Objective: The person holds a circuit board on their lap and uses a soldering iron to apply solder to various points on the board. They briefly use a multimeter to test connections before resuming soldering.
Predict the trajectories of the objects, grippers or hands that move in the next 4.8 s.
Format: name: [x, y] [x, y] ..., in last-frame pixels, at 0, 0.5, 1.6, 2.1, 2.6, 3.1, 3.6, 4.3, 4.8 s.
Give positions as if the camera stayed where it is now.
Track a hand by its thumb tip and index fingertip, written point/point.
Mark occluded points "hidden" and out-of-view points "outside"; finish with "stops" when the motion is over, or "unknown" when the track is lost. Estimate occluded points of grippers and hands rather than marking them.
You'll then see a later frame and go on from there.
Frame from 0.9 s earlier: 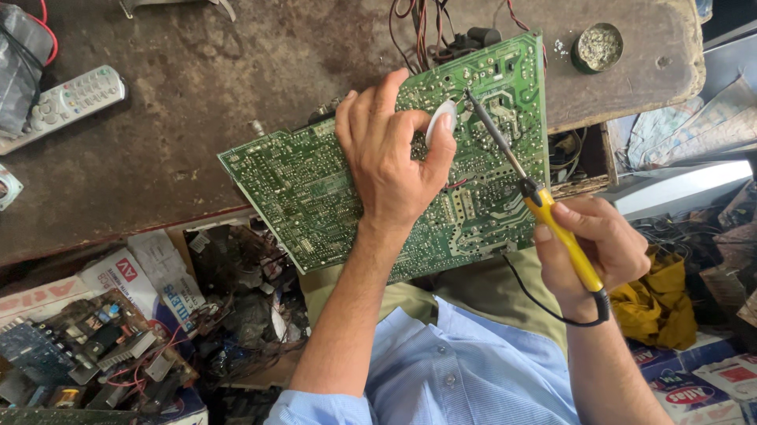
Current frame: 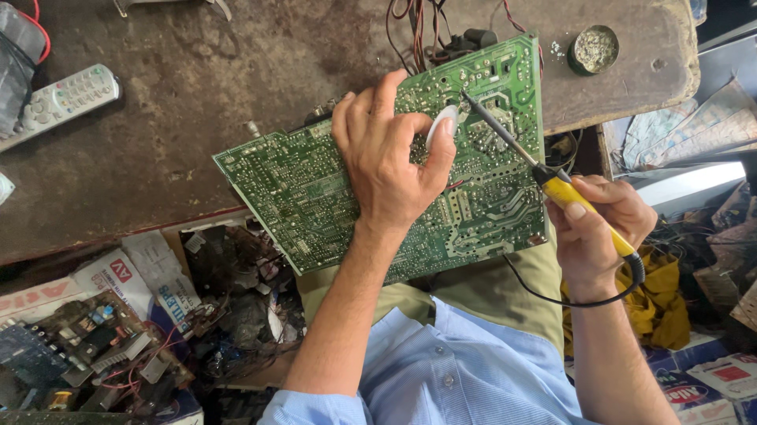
yellow-handled soldering iron: [551, 184] [538, 192] [541, 194] [536, 197] [535, 197] [531, 196] [544, 188] [544, 188] [553, 210]
right hand: [578, 204]/[577, 196] [559, 210]/[564, 204] [557, 214]/[566, 206] [548, 219]/[561, 207] [546, 218]/[560, 206] [542, 215]/[553, 208] [561, 211]/[568, 201] [566, 207]/[568, 199] [569, 232]/[580, 220]

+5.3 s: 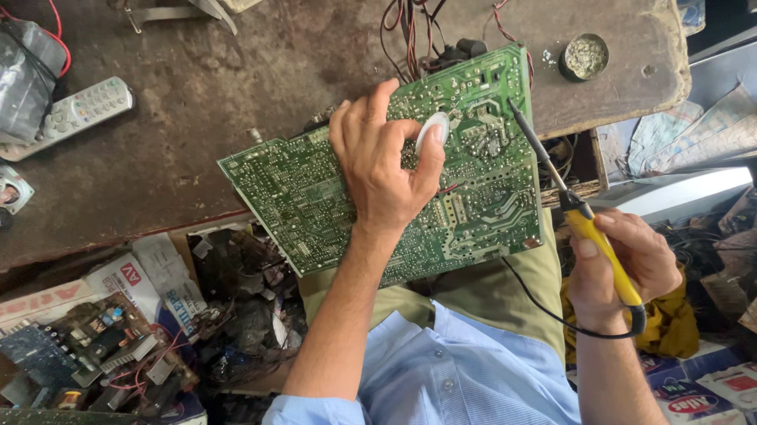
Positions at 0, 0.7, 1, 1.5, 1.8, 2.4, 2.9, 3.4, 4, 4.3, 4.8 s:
yellow-handled soldering iron: [576, 211] [601, 229] [597, 228] [578, 213] [562, 211] [535, 200] [532, 199] [536, 195] [560, 173] [557, 175] [545, 186]
small white round disc: [433, 132] [423, 142] [420, 125] [431, 115] [442, 126] stops
left hand: [438, 131]/[417, 131] [427, 136]/[406, 138] [425, 124]/[405, 125] [436, 116]/[415, 117] [447, 125]/[423, 126] [449, 118]/[427, 123] [449, 117]/[427, 124] [455, 123]/[432, 127] [456, 123]/[436, 131] [455, 123]/[433, 131] [452, 125]/[430, 130]
right hand: [589, 237]/[602, 222] [615, 265]/[632, 242] [609, 267]/[616, 246] [610, 270]/[595, 226] [568, 237]/[582, 219] [546, 218]/[560, 201] [540, 214]/[556, 198] [548, 207]/[557, 197] [585, 191]/[580, 178] [583, 194]/[575, 181] [563, 203]/[565, 190]

